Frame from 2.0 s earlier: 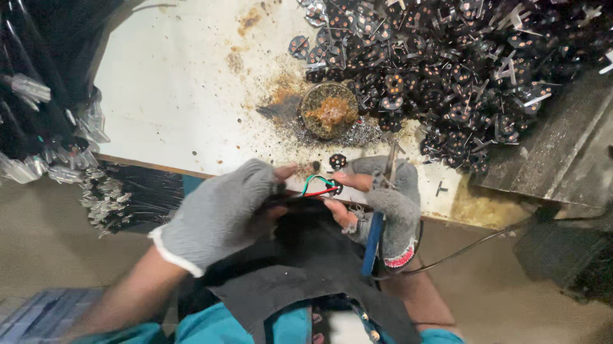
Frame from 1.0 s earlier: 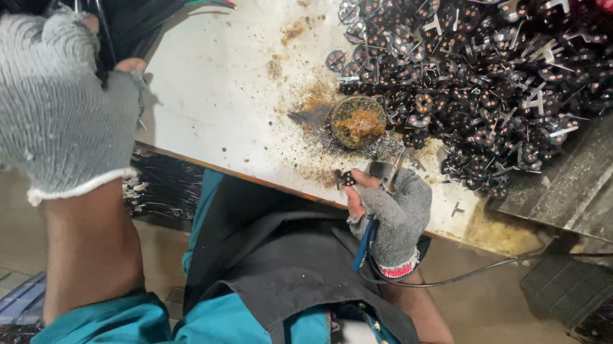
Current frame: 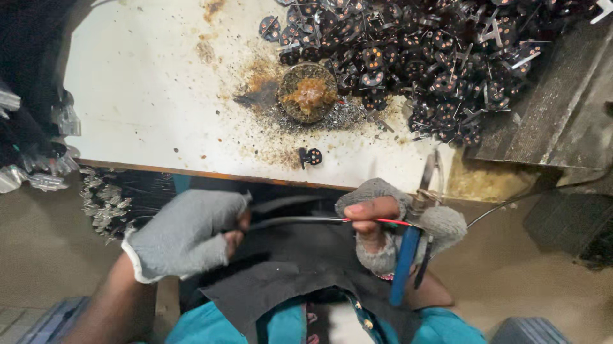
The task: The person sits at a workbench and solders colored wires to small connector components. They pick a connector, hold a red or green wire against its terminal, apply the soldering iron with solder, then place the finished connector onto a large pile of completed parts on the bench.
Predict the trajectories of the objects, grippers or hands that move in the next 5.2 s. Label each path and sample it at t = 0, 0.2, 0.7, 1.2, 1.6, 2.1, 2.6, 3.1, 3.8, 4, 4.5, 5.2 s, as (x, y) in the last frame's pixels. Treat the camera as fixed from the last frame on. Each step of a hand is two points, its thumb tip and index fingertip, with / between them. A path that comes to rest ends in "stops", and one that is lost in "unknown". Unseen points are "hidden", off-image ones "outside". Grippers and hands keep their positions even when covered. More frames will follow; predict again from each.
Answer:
blue-handled soldering iron: (414, 232) (361, 216) (388, 211) (386, 215) (391, 216) (391, 230) (392, 214) (387, 223) (395, 208) (393, 199) (389, 212) (429, 199)
black cable with colored wires: (283, 222) (304, 215) (296, 205) (302, 203) (305, 212) (310, 225) (303, 205) (306, 214) (320, 216) (330, 203) (319, 214) (266, 201)
left hand: (241, 242)/(239, 222) (294, 246)/(301, 197) (303, 228)/(307, 207) (301, 210)/(299, 201) (312, 225)/(311, 211) (311, 236)/(307, 231) (308, 217)/(300, 211) (320, 228)/(312, 218) (323, 235)/(319, 223) (326, 242)/(334, 230) (314, 230)/(316, 219) (218, 204)/(219, 191)
right hand: (356, 217)/(344, 199) (332, 208)/(322, 195) (330, 207)/(335, 200) (337, 200)/(335, 194) (340, 203)/(340, 199) (340, 213)/(342, 209) (340, 203)/(345, 197) (332, 218)/(339, 212) (339, 202)/(345, 197) (353, 203)/(351, 194) (338, 209)/(343, 202) (382, 179)/(439, 169)

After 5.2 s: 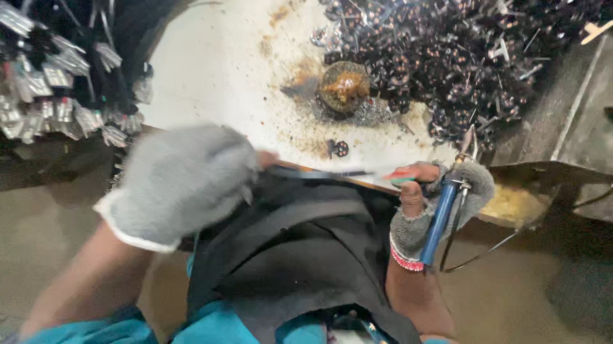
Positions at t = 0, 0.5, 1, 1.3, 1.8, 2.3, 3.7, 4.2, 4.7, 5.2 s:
blue-handled soldering iron: (447, 196) (368, 183) (384, 185) (410, 209) (389, 215) (406, 222) (393, 211) (394, 179) (378, 179) (369, 178)
black cable with colored wires: hidden hidden hidden (318, 203) (325, 210) (313, 207) (317, 196) (288, 111) (298, 103) (295, 116)
left hand: (254, 170)/(258, 156) (166, 44)/(155, 23) (108, 104)/(92, 81) (274, 223)/(286, 206) (327, 227)/(325, 210) (325, 213)/(318, 204) (323, 209)/(323, 195) (318, 117)/(303, 115) (321, 111)/(309, 102) (316, 122)/(309, 120)
right hand: (402, 176)/(457, 168) (341, 164)/(352, 166) (344, 173)/(359, 153) (347, 196)/(356, 182) (330, 202)/(335, 199) (347, 206)/(354, 202) (340, 199)/(346, 207) (357, 157)/(385, 155) (353, 162)/(352, 149) (330, 169)/(341, 152)

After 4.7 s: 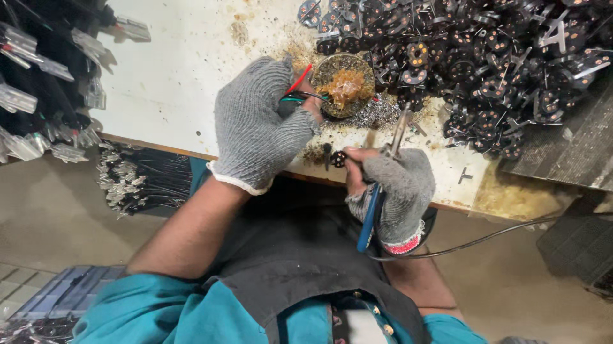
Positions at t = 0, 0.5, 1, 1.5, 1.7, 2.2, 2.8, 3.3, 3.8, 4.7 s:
blue-handled soldering iron: (380, 183) (370, 184) (382, 216) (376, 226) (376, 223) (365, 219) (373, 226) (368, 222) (383, 232) (393, 194)
black cable with colored wires: (287, 97) (283, 116) (309, 160) (313, 161) (314, 160) (319, 160) (322, 162) stops
left hand: (315, 105)/(300, 95) (309, 122)/(301, 119) (323, 168)/(313, 156) (324, 167)/(314, 156) (325, 165)/(315, 155) (328, 166)/(318, 151) (330, 166)/(325, 145) (329, 165)/(324, 148) (326, 167)/(320, 152) (326, 168)/(322, 153)
right hand: (353, 161)/(352, 149) (327, 170)/(339, 154) (357, 230)/(373, 178) (354, 211)/(359, 192) (354, 208)/(360, 190) (348, 207)/(351, 211) (355, 215)/(361, 197) (345, 216)/(347, 203) (357, 213)/(369, 194) (341, 175)/(347, 175)

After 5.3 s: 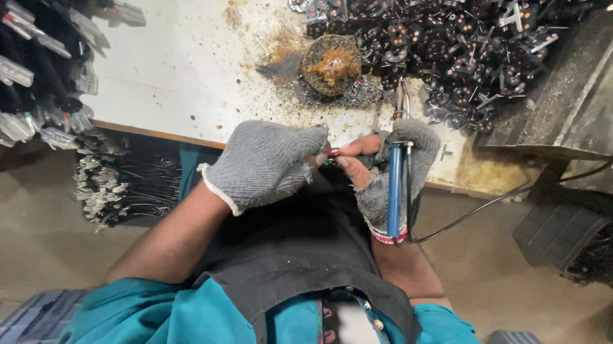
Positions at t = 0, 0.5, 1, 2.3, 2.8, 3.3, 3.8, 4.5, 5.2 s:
blue-handled soldering iron: (396, 162) (394, 169) (393, 181) (398, 160) (387, 176) (365, 162) (360, 160) (370, 200) (360, 203)
black cable with colored wires: (323, 156) (317, 167) (302, 171) (277, 118) (306, 176) (302, 149) (304, 148) (311, 145) (315, 143)
round black connector: (331, 160) (336, 149) (323, 138) (294, 65) (333, 157) (322, 141) stops
left hand: (319, 162)/(317, 152) (320, 174)/(327, 167) (324, 175)/(312, 169) (301, 116)/(287, 115) (321, 199)/(314, 187) (313, 155)/(303, 146) (313, 153)/(308, 138) (315, 148)/(310, 142) (319, 150)/(314, 138)
right hand: (343, 157)/(391, 131) (345, 173)/(388, 149) (338, 175)/(346, 171) (350, 136)/(363, 135) (334, 160)/(348, 145) (321, 153)/(332, 131) (317, 158)/(332, 134) (344, 193)/(352, 171) (338, 192)/(337, 179)

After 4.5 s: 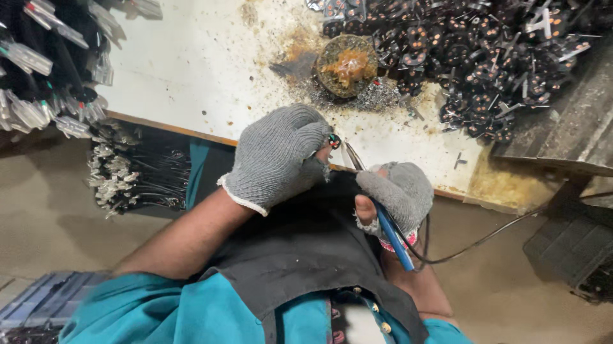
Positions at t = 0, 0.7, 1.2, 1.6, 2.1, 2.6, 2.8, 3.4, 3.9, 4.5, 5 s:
blue-handled soldering iron: (378, 205) (367, 208) (374, 209) (370, 210) (372, 210) (493, 170) (485, 144) (396, 139) (376, 173) (392, 193) (373, 171)
black cable with colored wires: (321, 146) (325, 144) (326, 144) (326, 145) (327, 146) (327, 144) (326, 144) (327, 145) (328, 146) (328, 145) (284, 153)
round black connector: hidden hidden hidden hidden hidden hidden (450, 115) (370, 118) (368, 126) stops
left hand: (325, 149)/(320, 143) (329, 152)/(325, 139) (329, 151)/(325, 138) (327, 155)/(325, 140) (328, 155)/(326, 142) (328, 145)/(324, 138) (326, 146)/(323, 141) (325, 146)/(321, 142) (326, 149)/(322, 141) (326, 152)/(324, 141) (277, 170)/(287, 134)
right hand: (352, 197)/(361, 175) (345, 194)/(345, 181) (352, 197)/(359, 181) (348, 199)/(351, 184) (350, 198)/(355, 186) (455, 141)/(508, 137) (446, 116)/(497, 106) (372, 123)/(382, 114) (362, 147)/(364, 156) (350, 160)/(360, 142) (343, 153)/(341, 143)

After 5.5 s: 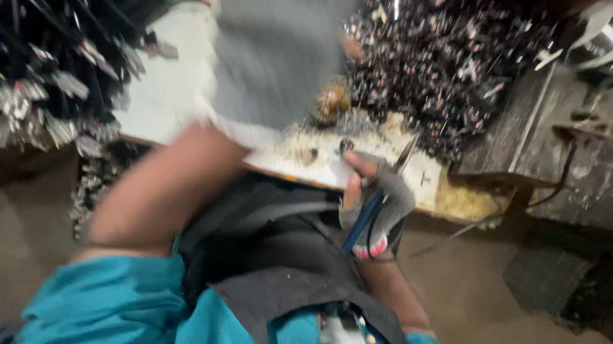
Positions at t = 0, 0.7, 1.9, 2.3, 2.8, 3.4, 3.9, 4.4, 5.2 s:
blue-handled soldering iron: (377, 198) (360, 186) (369, 233) (387, 234) (382, 230) (381, 228) (383, 200) (359, 175) (359, 208)
black cable with colored wires: hidden hidden (301, 223) (305, 210) (292, 212) (290, 209) (273, 171) (287, 112) (303, 165)
round black connector: (346, 147) (334, 155) (339, 144) (339, 144) (339, 144) (339, 144) (339, 144) (336, 148) (323, 158)
left hand: (351, 62)/(364, 23) (34, 48)/(20, 20) (318, 238)/(321, 202) (314, 223)/(320, 208) (305, 222)/(315, 207) (313, 218)/(308, 208) (303, 162)/(292, 162) (309, 118)/(294, 111) (312, 171)/(312, 166)
right hand: (359, 176)/(360, 160) (337, 162)/(341, 150) (317, 217)/(321, 212) (330, 217)/(337, 211) (332, 210)/(336, 209) (332, 215)/(336, 212) (346, 173)/(356, 180) (343, 166)/(345, 163) (334, 208)/(351, 180)

